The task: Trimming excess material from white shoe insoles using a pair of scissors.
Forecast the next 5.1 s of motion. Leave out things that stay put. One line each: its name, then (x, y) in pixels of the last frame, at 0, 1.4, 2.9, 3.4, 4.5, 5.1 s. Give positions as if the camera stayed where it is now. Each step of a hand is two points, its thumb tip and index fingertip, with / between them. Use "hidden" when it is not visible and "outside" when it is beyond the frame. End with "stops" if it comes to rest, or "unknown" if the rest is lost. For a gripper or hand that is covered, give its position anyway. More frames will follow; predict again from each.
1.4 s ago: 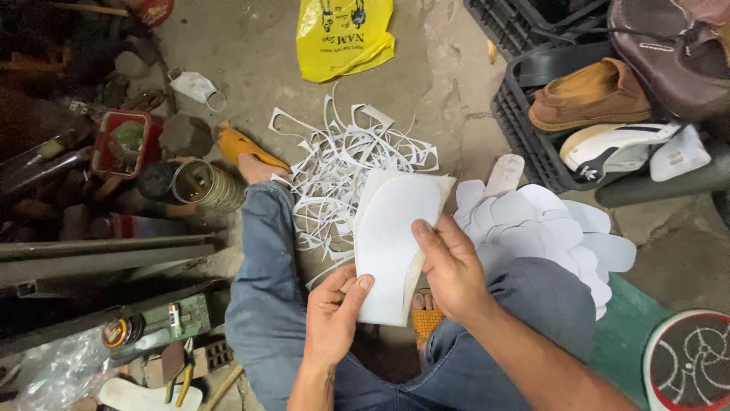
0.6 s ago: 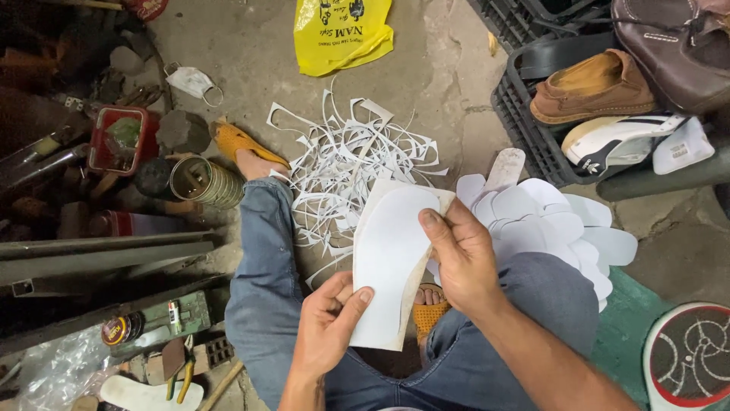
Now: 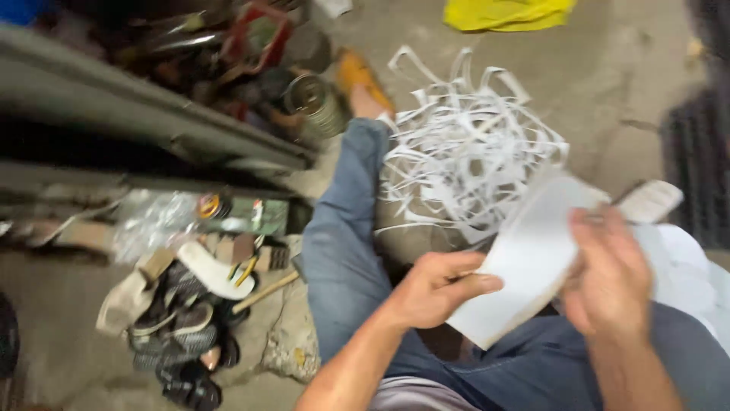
white insole on backing sheet: (528, 258) (462, 209) (500, 209) (552, 183) (593, 188) (588, 206)
large scissors with black wrapped handles: hidden hidden (448, 285) (448, 285) (417, 287) (443, 295)
left hand: (486, 285)/(493, 279) (411, 279)/(419, 266) (458, 231)/(457, 194) (465, 187)/(470, 190) (408, 290)/(405, 286) (436, 321)/(429, 315)
right hand: (584, 224)/(593, 198) (481, 216)/(541, 137) (531, 222)/(511, 209) (567, 194)/(564, 189) (621, 189)/(635, 155) (612, 200)/(618, 171)

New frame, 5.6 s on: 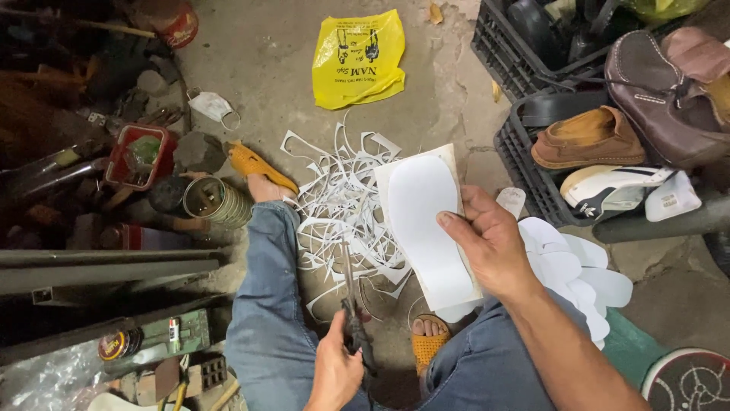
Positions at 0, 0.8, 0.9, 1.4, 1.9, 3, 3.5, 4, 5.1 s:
white insole on backing sheet: (428, 228) (414, 257) (414, 256) (417, 258) (416, 265) (420, 275) (421, 273) (419, 282) (410, 290)
large scissors with black wrapped handles: (352, 311) (368, 283) (368, 283) (370, 290) (368, 290) (365, 300) (364, 300) (351, 317) (344, 325)
left hand: (363, 346)/(359, 317) (374, 322)/(349, 281) (374, 324)/(349, 282) (369, 327)/(356, 289) (370, 328)/(348, 288) (366, 343)/(348, 296) (360, 345)/(350, 299) (339, 371)/(329, 325) (337, 377)/(319, 325)
right hand: (443, 224)/(439, 198) (425, 249)/(417, 223) (425, 249)/(416, 224) (426, 249)/(417, 226) (426, 258)/(416, 231) (428, 267)/(417, 245) (436, 265)/(420, 239) (434, 274)/(413, 255) (427, 285)/(400, 272)

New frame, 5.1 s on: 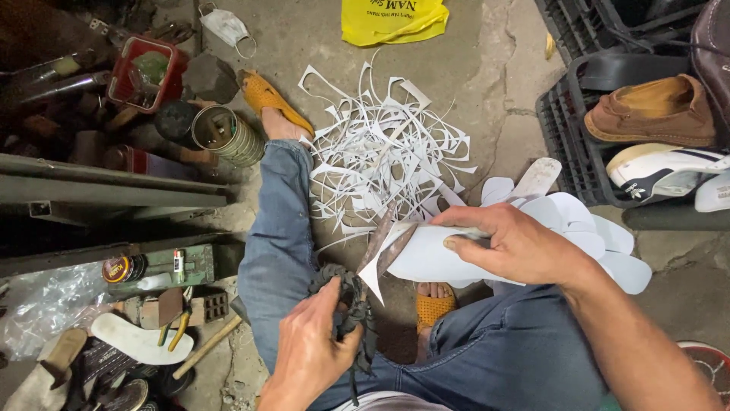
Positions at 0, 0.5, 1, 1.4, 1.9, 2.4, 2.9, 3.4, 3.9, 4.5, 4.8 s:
white insole on backing sheet: (445, 253) (441, 259) (442, 262) (444, 264) (443, 267) (449, 265) (445, 269) (437, 265) (423, 249) (473, 145) (584, 133)
large scissors with black wrapped handles: (359, 279) (360, 282) (357, 288) (356, 289) (358, 288) (359, 293) (350, 297) (326, 258) (340, 246) (337, 213) (374, 228)
left hand: (352, 330)/(339, 277) (347, 332)/(337, 279) (338, 337)/(332, 286) (337, 337)/(331, 288) (342, 337)/(335, 285) (326, 341)/(331, 290) (313, 347)/(319, 292) (369, 294)/(362, 272) (381, 270)/(366, 251) (396, 227)/(380, 209) (417, 249)/(407, 232)
right hand: (465, 250)/(436, 233) (462, 257)/(435, 240) (464, 255)/(437, 238) (465, 256)/(434, 240) (462, 257)/(431, 239) (474, 254)/(430, 200) (471, 257)/(421, 196) (454, 255)/(414, 199) (440, 238)/(409, 188) (455, 221)/(446, 195) (528, 189)/(525, 171)

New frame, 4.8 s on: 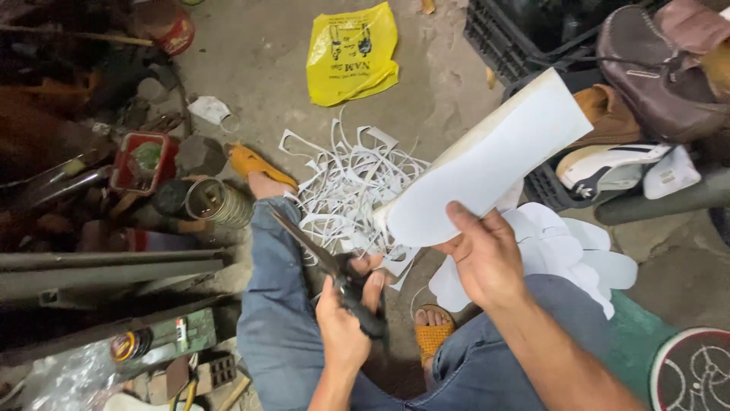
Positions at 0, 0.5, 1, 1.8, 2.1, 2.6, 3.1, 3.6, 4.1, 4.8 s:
white insole on backing sheet: (485, 162) (482, 163) (490, 163) (476, 181) (474, 183) (461, 187) (443, 195) (430, 206) (420, 221) (417, 228)
large scissors with black wrapped handles: (336, 272) (375, 296) (373, 296) (365, 284) (361, 285) (362, 298) (359, 300) stops
left hand: (377, 284)/(367, 270) (370, 341)/(367, 301) (372, 339)/(367, 296) (374, 334)/(351, 284) (362, 335)/(351, 287) (353, 342)/(346, 297) (351, 339)/(348, 292) (353, 341)/(350, 293) (349, 348)/(341, 301) (349, 350)/(341, 303)
right hand: (455, 215)/(449, 201) (453, 217)/(447, 201) (459, 215)/(457, 206) (435, 245)/(429, 239) (433, 246)/(428, 242) (431, 246)/(424, 248) (422, 253)/(419, 254) (419, 258)/(413, 256) (419, 267)/(405, 252) (417, 273)/(403, 261)

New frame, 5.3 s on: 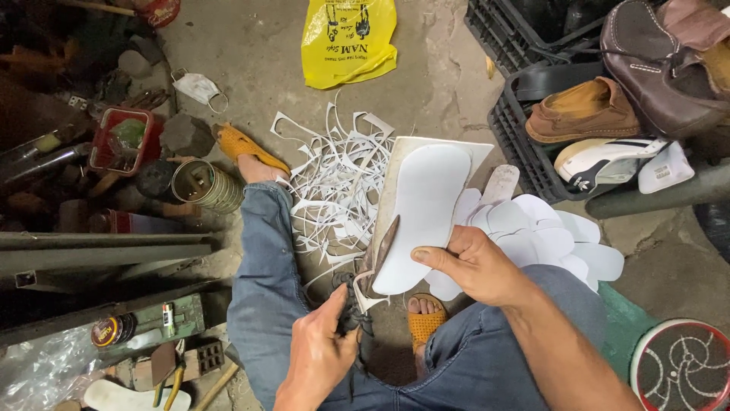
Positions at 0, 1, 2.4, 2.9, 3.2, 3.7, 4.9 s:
white insole on backing sheet: (424, 215) (397, 213) (458, 181) (415, 215) (378, 273) (375, 285) (412, 220)
large scissors with black wrapped handles: (359, 288) (332, 267) (315, 324) (303, 317) (297, 281) (290, 280) (275, 276)
left hand: (350, 331)/(343, 288) (375, 284)/(354, 258) (339, 346)/(336, 326) (339, 328)/(329, 307) (342, 291)/(328, 273) (340, 282)/(317, 264) (327, 288)/(312, 272)
right hand: (422, 260)/(409, 250) (403, 260)/(388, 250) (470, 200)/(474, 199) (431, 229)/(421, 218) (399, 268)/(383, 259) (392, 278)/(373, 266) (428, 234)/(422, 220)

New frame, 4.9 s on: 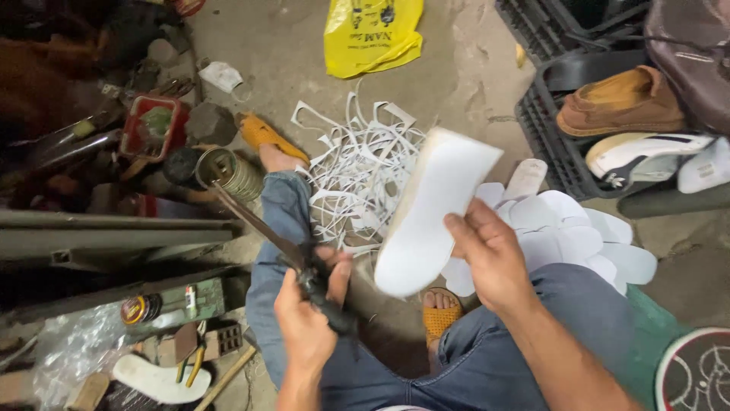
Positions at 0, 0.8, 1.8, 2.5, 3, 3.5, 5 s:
white insole on backing sheet: (436, 211) (454, 193) (500, 172) (471, 188) (462, 188) (452, 203) (460, 207)
large scissors with black wrapped handles: (297, 260) (359, 303) (359, 303) (343, 273) (338, 258) (333, 255) (368, 285)
left hand: (347, 275)/(332, 258) (354, 348)/(357, 308) (378, 315)/(373, 308) (400, 279)/(379, 263) (390, 269)/(373, 248) (384, 271)/(367, 251) (358, 326)/(357, 286)
right hand: (452, 226)/(446, 211) (470, 213)/(464, 197) (519, 194)/(516, 188) (489, 209)/(489, 206) (482, 210)/(476, 203) (488, 208)/(474, 188) (475, 218)/(466, 202)

